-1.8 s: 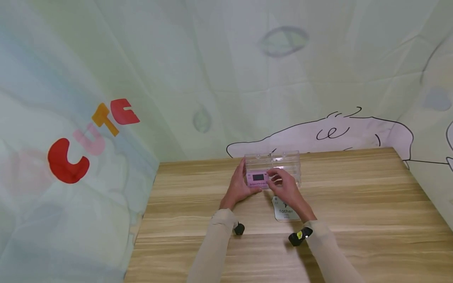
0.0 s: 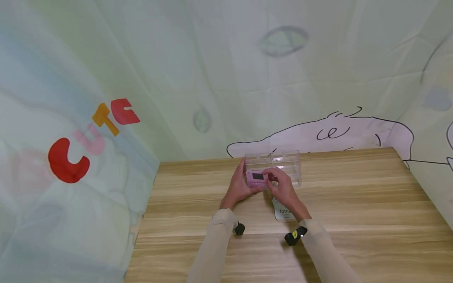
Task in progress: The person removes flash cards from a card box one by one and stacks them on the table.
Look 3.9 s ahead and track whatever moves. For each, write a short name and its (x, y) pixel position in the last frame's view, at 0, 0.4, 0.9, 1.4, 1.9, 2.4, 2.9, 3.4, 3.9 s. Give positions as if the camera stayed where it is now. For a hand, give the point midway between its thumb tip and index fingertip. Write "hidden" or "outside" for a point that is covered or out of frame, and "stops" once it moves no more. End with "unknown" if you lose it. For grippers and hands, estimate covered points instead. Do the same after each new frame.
pink "blackboard" flash card: hidden (259, 177) (264, 177) (270, 177) (280, 184) (285, 195) (285, 203) (285, 205) (285, 207)

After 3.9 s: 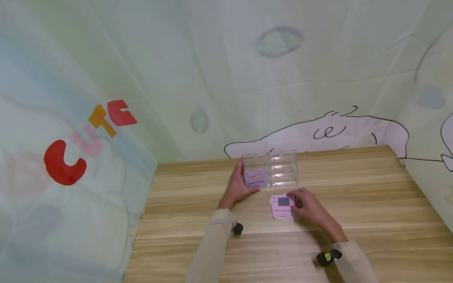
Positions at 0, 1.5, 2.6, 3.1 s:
right hand: (279, 200) (275, 187) (254, 177) (253, 177)

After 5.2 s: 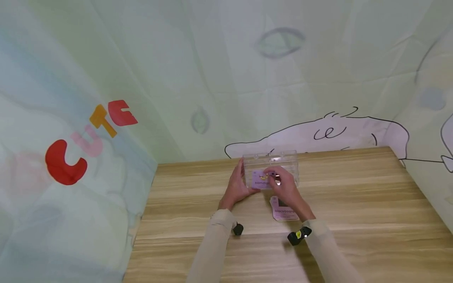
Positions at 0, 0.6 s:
purple "sandals" flash card: (263, 179) (272, 190)
right hand: (258, 175) (264, 183)

